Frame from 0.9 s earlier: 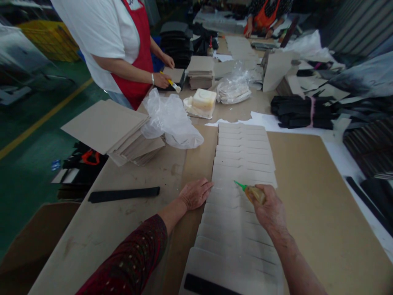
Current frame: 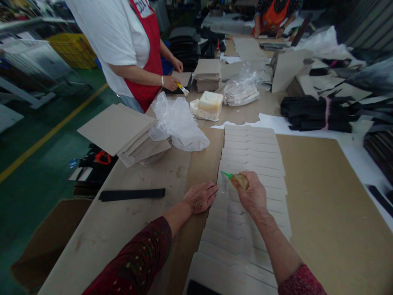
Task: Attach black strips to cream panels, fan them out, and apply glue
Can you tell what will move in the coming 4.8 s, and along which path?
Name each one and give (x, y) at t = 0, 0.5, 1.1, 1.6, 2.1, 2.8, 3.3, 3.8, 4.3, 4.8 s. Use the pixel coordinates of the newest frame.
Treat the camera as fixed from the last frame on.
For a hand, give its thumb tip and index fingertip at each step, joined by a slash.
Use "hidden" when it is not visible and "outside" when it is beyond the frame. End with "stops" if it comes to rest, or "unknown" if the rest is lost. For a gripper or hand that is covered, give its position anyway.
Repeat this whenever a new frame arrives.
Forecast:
amber glue bottle with green nozzle: (238, 180) (245, 181) (256, 183) (268, 185) (275, 188) (279, 190) (301, 194) (296, 194) (299, 184) (293, 182)
right hand: (236, 180)/(240, 176) (244, 180)/(244, 178) (254, 181)/(257, 179) (262, 181)/(267, 181) (271, 184)/(277, 184) (276, 186)/(281, 185) (295, 188)/(302, 188) (293, 191)/(299, 191) (296, 180)/(302, 181) (289, 177)/(295, 178)

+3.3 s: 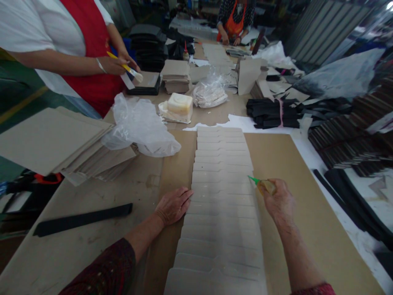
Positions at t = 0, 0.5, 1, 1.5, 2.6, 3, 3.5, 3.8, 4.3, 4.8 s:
amber glue bottle with green nozzle: (265, 187) (261, 187) (263, 178) (258, 177) (226, 172) (208, 171) (227, 173) (211, 172) (239, 174) (222, 166)
right hand: (260, 183)/(265, 181) (258, 185)/(264, 184) (260, 175)/(265, 175) (254, 173)/(260, 173) (222, 171)/(226, 169) (205, 170)/(208, 168) (223, 171)/(229, 169) (208, 171)/(213, 168) (236, 172)/(242, 170) (219, 166)/(224, 163)

